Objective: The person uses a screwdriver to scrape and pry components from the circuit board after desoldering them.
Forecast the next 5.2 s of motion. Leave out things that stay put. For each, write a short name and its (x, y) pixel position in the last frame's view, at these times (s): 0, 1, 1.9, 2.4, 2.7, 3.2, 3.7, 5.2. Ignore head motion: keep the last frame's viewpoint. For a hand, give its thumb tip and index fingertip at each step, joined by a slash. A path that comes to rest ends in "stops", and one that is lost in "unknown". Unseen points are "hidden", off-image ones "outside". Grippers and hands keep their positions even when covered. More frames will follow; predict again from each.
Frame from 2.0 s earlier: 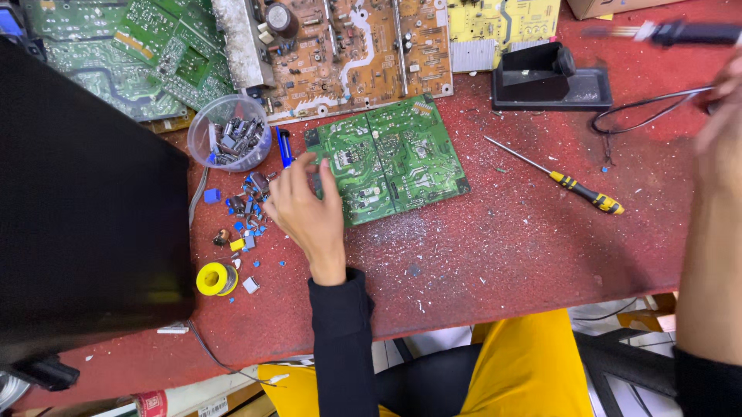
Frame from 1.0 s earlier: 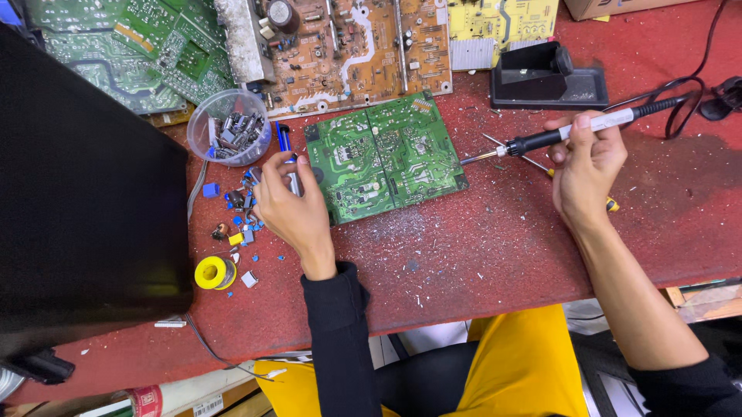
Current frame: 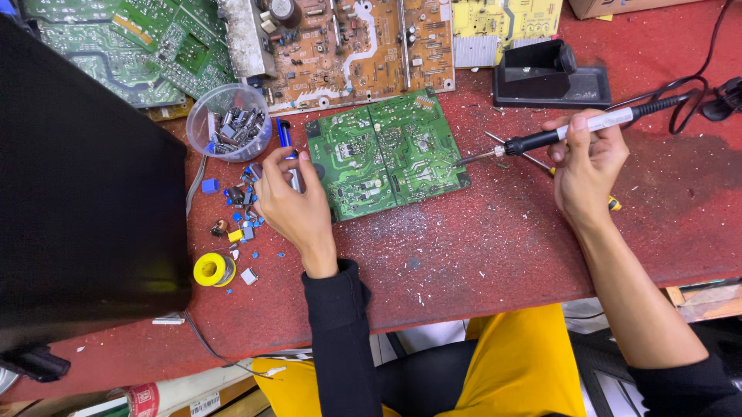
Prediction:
blue and silver desoldering pump: (292, 169) (290, 166) (274, 183) (278, 198) (280, 186) (312, 160) (379, 159) (379, 160)
left hand: (302, 156)/(291, 152) (298, 171)/(269, 161) (197, 206)/(257, 186) (197, 209)/(263, 211) (227, 188)/(250, 168) (288, 159)/(280, 136) (379, 162)/(356, 143) (381, 163)/(359, 145)

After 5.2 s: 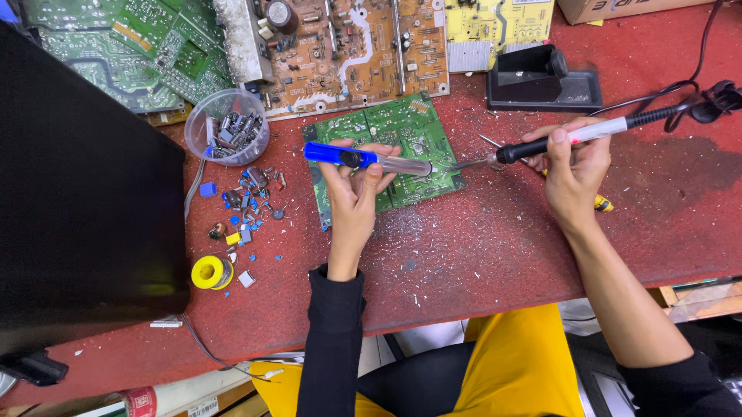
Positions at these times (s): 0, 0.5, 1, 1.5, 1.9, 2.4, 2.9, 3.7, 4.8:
black and white soldering iron: (558, 140) (555, 140) (549, 117) (548, 122) (549, 122) (549, 122) (567, 116) (558, 122) (548, 125)
blue and silver desoldering pump: (373, 161) (377, 161) (374, 159) (380, 115) (398, 126) (379, 125) (390, 129) (348, 132) (341, 132)
left hand: (375, 165)/(354, 147) (378, 164)/(358, 147) (377, 162)/(352, 144) (386, 110)/(359, 82) (406, 127)/(379, 96) (389, 126)/(357, 94) (397, 130)/(372, 101) (362, 128)/(335, 112) (353, 124)/(325, 112)
right hand: (560, 130)/(570, 134) (552, 131)/(567, 131) (540, 109)/(558, 108) (548, 108)/(560, 103) (544, 111)/(557, 107) (536, 116)/(560, 108) (564, 105)/(572, 105) (561, 112)/(568, 109) (550, 113)/(557, 110)

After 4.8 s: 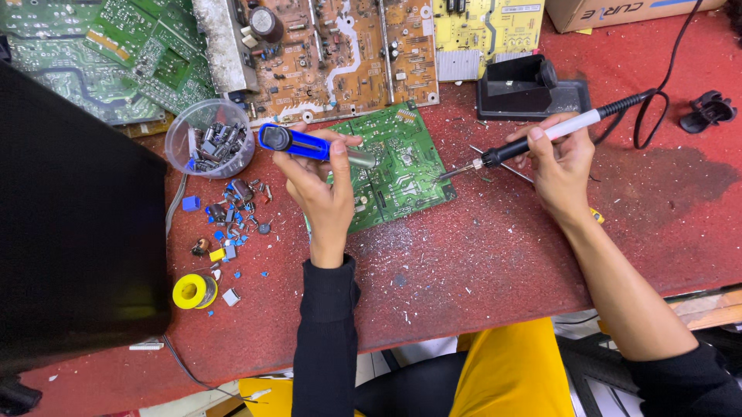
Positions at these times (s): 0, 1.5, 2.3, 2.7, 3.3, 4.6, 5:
blue and silver desoldering pump: (325, 151) (307, 164) (350, 145) (365, 144) (395, 154) (216, 177) (236, 221)
left hand: (337, 143)/(308, 130) (272, 144)/(275, 148) (360, 141)/(342, 110) (373, 146)/(352, 107) (404, 160)/(393, 130) (238, 145)/(221, 167) (259, 202)/(231, 194)

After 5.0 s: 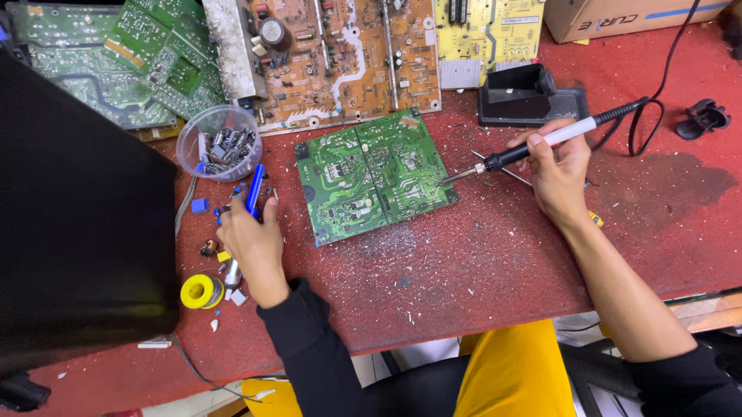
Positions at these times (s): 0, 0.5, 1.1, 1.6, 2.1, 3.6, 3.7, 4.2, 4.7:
blue and silver desoldering pump: (246, 222) (249, 243) (249, 243) (249, 243) (249, 243) (279, 152) (285, 158) (297, 170) (285, 171)

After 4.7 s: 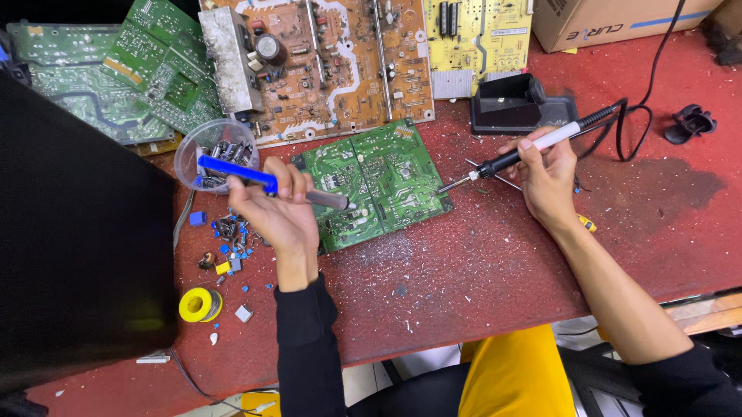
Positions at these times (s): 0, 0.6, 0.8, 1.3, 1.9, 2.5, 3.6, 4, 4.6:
black and white soldering iron: (525, 149) (529, 148) (534, 146) (527, 149) (528, 149) (541, 145) (528, 148) stops
blue and silver desoldering pump: (282, 185) (313, 178) (309, 179) (307, 166) (347, 165) (386, 175) (298, 175) stops
left hand: (228, 179)/(256, 169) (250, 174)/(284, 152) (260, 176)/(272, 158) (300, 159)/(293, 144) (351, 161)/(342, 141) (394, 176)/(385, 151) (307, 162)/(294, 155) stops
right hand: (524, 140)/(531, 136) (529, 139)/(535, 135) (532, 136)/(539, 134) (525, 139)/(531, 136) (526, 139)/(533, 135) (541, 131)/(549, 129) (525, 138)/(532, 135) stops

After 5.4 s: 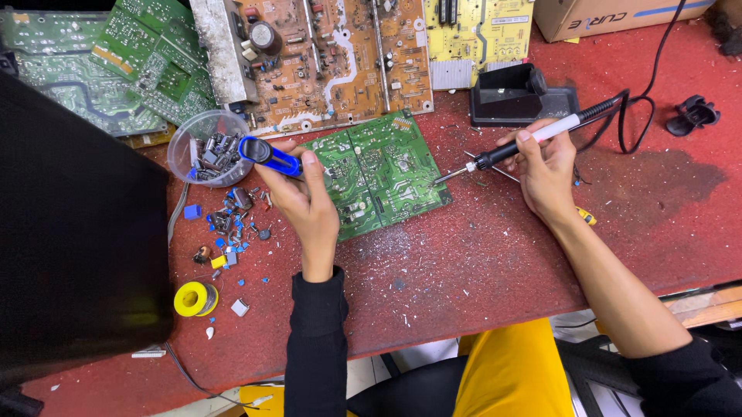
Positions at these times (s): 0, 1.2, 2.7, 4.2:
black and white soldering iron: (525, 141) (528, 142) (594, 66) (594, 66)
blue and silver desoldering pump: (293, 167) (287, 168) (253, 231) (253, 231)
yellow and black screwdriver: (521, 183) (521, 183) (540, 193) (499, 210)
left hand: (304, 155)/(292, 149) (295, 153)/(280, 143) (331, 183)/(318, 176) (404, 222)/(397, 226)
right hand: (522, 132)/(529, 127) (525, 131)/(533, 127) (529, 193)/(535, 168) (495, 215)/(467, 189)

